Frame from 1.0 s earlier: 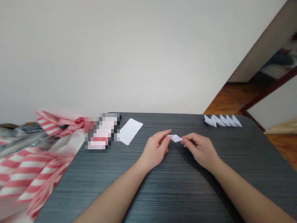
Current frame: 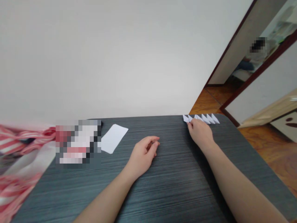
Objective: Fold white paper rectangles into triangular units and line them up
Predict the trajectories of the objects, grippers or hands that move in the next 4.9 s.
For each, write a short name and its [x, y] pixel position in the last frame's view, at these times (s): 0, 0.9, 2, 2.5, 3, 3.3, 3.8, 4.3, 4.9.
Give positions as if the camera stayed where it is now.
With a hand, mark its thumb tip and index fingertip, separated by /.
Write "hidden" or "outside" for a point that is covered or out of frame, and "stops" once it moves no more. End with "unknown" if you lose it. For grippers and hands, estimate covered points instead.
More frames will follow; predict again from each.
white folded paper triangular unit: [186, 119] [184, 120] [179, 125] [173, 131] [163, 148] [161, 142] [163, 144] [162, 143] [161, 143]
left hand: [158, 143]/[160, 140] [158, 143]/[160, 140] [157, 143]/[159, 140] [156, 144]/[159, 141] [159, 148]/[162, 149] [156, 143]/[155, 145] [160, 149]/[162, 150] [161, 150]/[163, 148] [159, 148]/[162, 150]
right hand: [189, 123]/[191, 127] [189, 123]/[192, 127] [183, 126]/[178, 120] [175, 131]/[172, 130] [163, 146]/[164, 146] [165, 146]/[163, 139] [163, 147]/[165, 146] [162, 148]/[162, 147] [161, 149]/[161, 148]

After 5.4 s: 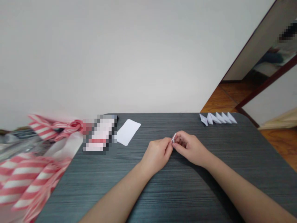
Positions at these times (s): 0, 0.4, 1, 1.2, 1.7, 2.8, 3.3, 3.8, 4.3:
left hand: [172, 145]/[172, 149] [171, 144]/[171, 149] [170, 145]/[172, 146] [171, 144]/[175, 144] [172, 144]/[174, 141] [173, 144]/[173, 140] [171, 142]/[176, 140] [167, 136]/[169, 139] [167, 137]/[169, 135]
right hand: [174, 145]/[174, 144] [173, 146]/[173, 144] [173, 145]/[174, 144] [174, 145]/[174, 144] [175, 143]/[173, 140] [177, 143]/[180, 148] [182, 137]/[178, 138] [183, 136]/[179, 138] [181, 139]/[177, 140]

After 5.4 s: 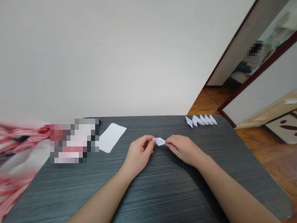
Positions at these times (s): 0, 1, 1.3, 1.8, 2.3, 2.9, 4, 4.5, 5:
white folded paper triangular unit: [160, 142] [186, 120] stops
right hand: [168, 145]/[165, 146] [187, 124]/[187, 124] [193, 126]/[195, 127] [193, 127]/[193, 127] [195, 125]/[194, 126] [194, 125]/[194, 127] [187, 124]/[187, 126] [188, 124]/[189, 126] [187, 124]/[189, 126]

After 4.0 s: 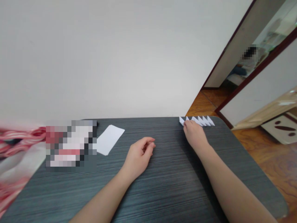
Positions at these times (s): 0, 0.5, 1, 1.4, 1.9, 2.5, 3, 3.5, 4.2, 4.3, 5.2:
white rectangular paper sheet: [109, 139] [109, 139] [109, 139] [109, 139] [109, 139] [111, 136] [113, 137] [113, 136] [147, 140] [154, 145] [157, 147]
left hand: [153, 144]/[155, 142] [153, 144]/[155, 142] [153, 144]/[155, 142] [153, 144]/[155, 142] [143, 144]/[146, 140] [118, 142]/[114, 142] [121, 141]/[114, 141] [111, 138]/[112, 142] [133, 135]/[135, 141] [142, 138]/[143, 144] [148, 141]/[151, 139]
right hand: [185, 125]/[185, 128] [186, 125]/[187, 128] [185, 126]/[187, 128] [177, 132]/[181, 135] [163, 156]/[167, 158] [165, 150]/[162, 141] [165, 150]/[162, 141] [165, 149]/[162, 140] [164, 146]/[160, 139] [163, 146]/[158, 143] [165, 146]/[157, 147]

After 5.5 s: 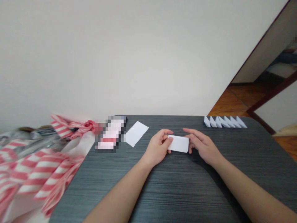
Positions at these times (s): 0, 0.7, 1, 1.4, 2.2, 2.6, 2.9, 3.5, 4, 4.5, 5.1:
white rectangular paper sheet: [178, 144] [181, 141] [181, 140] [180, 140] [185, 149] [185, 150] [185, 149] [182, 144] [180, 143] [177, 150] [178, 151]
left hand: [174, 139]/[173, 135] [175, 139]/[174, 145] [175, 139]/[175, 144] [176, 140]/[176, 145] [180, 148]/[179, 156] [180, 149]/[179, 156] [180, 148]/[178, 156] [177, 144]/[175, 150] [175, 142]/[173, 148] [177, 143]/[177, 149] [175, 142]/[175, 150]
right hand: [189, 137]/[182, 131] [186, 139]/[184, 135] [186, 138]/[183, 137] [186, 137]/[184, 138] [182, 142]/[180, 145] [182, 142]/[180, 146] [182, 141]/[182, 148] [186, 139]/[186, 146] [188, 137]/[188, 145] [184, 142]/[187, 150] [183, 142]/[185, 149]

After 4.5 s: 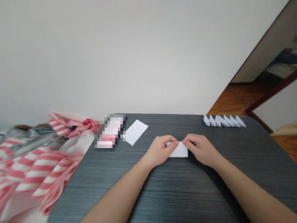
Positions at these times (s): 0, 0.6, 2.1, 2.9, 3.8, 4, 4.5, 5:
white rectangular paper sheet: [178, 149] [178, 150] [181, 149] [180, 144] [183, 141] [182, 142] [183, 146] [185, 150]
left hand: [177, 142]/[177, 148] [175, 141]/[175, 149] [177, 144]/[177, 151] [172, 139]/[177, 140] [178, 142]/[179, 145] [177, 141]/[178, 149] [178, 146]/[180, 153] [180, 148]/[181, 157]
right hand: [184, 141]/[187, 149] [183, 142]/[185, 148] [185, 140]/[184, 142] [186, 142]/[181, 141] [185, 141]/[181, 138] [184, 141]/[181, 138] [182, 143]/[179, 144] [182, 143]/[181, 148]

